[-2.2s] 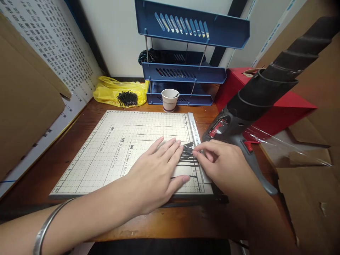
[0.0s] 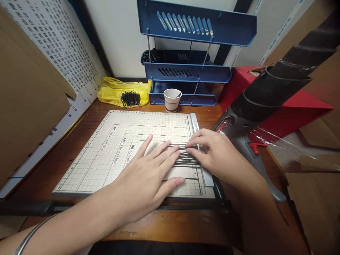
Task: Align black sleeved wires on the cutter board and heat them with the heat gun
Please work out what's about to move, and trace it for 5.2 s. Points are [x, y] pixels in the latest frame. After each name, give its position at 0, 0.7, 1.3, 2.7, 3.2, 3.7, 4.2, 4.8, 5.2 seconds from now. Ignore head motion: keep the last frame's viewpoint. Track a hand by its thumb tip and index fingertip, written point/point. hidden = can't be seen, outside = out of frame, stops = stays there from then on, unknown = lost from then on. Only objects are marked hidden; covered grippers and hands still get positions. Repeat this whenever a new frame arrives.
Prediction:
bunch of black sleeved wires: [183, 156] [183, 154] [184, 154] [184, 153] [184, 154] [183, 151] [183, 151] [188, 153] [190, 153]
left hand: [184, 179]/[183, 151] [188, 180]/[184, 153] [193, 176]/[185, 148] [191, 183]/[187, 156] [194, 187]/[187, 156] [199, 190]/[193, 160] [197, 186]/[190, 156] [204, 177]/[189, 146] [208, 180]/[191, 145]
right hand: [190, 148]/[186, 150] [193, 145]/[190, 150] [196, 147]/[193, 150] [198, 153]/[194, 157] [198, 155]/[195, 160] [202, 159]/[199, 163] [202, 164]/[199, 168] [205, 157]/[201, 160] [208, 158]/[203, 161]

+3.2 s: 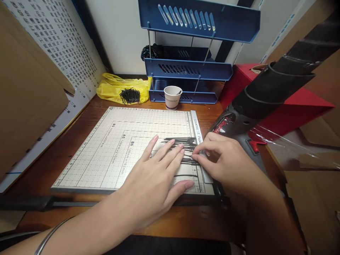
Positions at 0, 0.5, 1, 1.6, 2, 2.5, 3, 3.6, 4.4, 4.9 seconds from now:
left hand: [193, 183]/[187, 153] [199, 186]/[192, 157] [197, 182]/[190, 154] [203, 174]/[189, 143] [207, 177]/[191, 142] [190, 148]/[192, 133] [188, 137]/[189, 140] [190, 143]/[190, 144] [188, 151]/[189, 145] [190, 151]/[191, 145]
right hand: [198, 152]/[195, 157] [202, 156]/[199, 160] [202, 162]/[198, 165] [205, 154]/[201, 157] [208, 155]/[203, 158] [204, 159]/[201, 160] [200, 162]/[195, 161] [199, 160]/[197, 164] [204, 150]/[202, 153] [203, 154]/[199, 156]

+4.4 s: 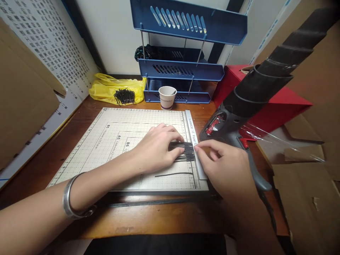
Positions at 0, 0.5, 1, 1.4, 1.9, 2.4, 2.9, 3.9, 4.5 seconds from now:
left hand: [183, 149]/[184, 144] [185, 150]/[186, 144] [177, 160]/[177, 147] [173, 152]/[174, 155] [174, 148]/[170, 154] [175, 147]/[177, 154] [175, 150]/[172, 157] [182, 140]/[182, 141] [184, 147]/[184, 137]
right hand: [198, 149]/[196, 152] [197, 152]/[194, 154] [195, 156]/[190, 157] [194, 156]/[190, 157] [193, 156]/[191, 160] [193, 157]/[190, 159] [193, 157]/[190, 158] [197, 161]/[193, 163] [197, 153]/[193, 145]

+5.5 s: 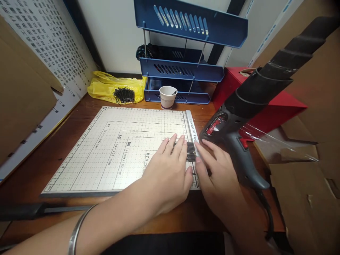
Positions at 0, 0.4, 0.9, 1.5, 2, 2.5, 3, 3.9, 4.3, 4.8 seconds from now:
bunch of black sleeved wires: [189, 152] [190, 151] [193, 153] [182, 149] [180, 151] [180, 149] [180, 149] [187, 149] stops
left hand: [193, 165]/[187, 142] [198, 166]/[190, 142] [197, 164]/[194, 139] [192, 172]/[194, 153] [182, 182]/[190, 161] [185, 181]/[191, 158] [190, 178]/[193, 154] [194, 157]/[187, 137] [196, 163]/[188, 140] [190, 165]/[185, 142]
right hand: [201, 159]/[194, 144] [208, 163]/[195, 154] [206, 168]/[197, 157] [202, 166]/[200, 152] [201, 167]/[196, 163] [200, 167]/[196, 164] [198, 166]/[193, 159] [199, 165]/[193, 159] [203, 164]/[201, 152] [199, 165]/[195, 163]

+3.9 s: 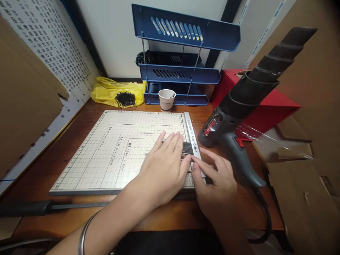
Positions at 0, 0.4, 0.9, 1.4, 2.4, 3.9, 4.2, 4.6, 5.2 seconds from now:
bunch of black sleeved wires: [185, 149] [188, 152] [185, 151] [183, 151] [178, 149] stops
left hand: [191, 157]/[185, 138] [194, 162]/[186, 141] [187, 165]/[183, 142] [182, 164]/[179, 141] [178, 158]/[178, 139] [179, 161]/[181, 141] [170, 156]/[176, 138] [178, 158]/[178, 138] [177, 156]/[179, 138]
right hand: [196, 164]/[190, 159] [200, 164]/[198, 152] [197, 165]/[192, 163] [195, 163]/[191, 144] [185, 133]/[191, 135] [168, 161]/[178, 140] [174, 159]/[178, 141] [178, 162]/[180, 141] [180, 161]/[178, 142]

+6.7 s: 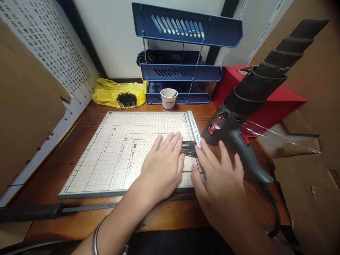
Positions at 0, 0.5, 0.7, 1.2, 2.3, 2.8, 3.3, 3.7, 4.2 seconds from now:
bunch of black sleeved wires: [186, 148] [182, 148] [183, 146] [182, 148] [177, 148] [175, 149] stops
left hand: [184, 154]/[183, 136] [185, 156]/[184, 139] [184, 155]/[184, 139] [184, 157]/[185, 138] [175, 166]/[177, 148] [173, 168]/[176, 150] [172, 167]/[173, 150] [174, 167]/[174, 150] [172, 169]/[170, 149]
right hand: [196, 164]/[195, 146] [178, 162]/[184, 141] [173, 160]/[184, 139] [178, 158]/[184, 139] [183, 159]/[182, 141] stops

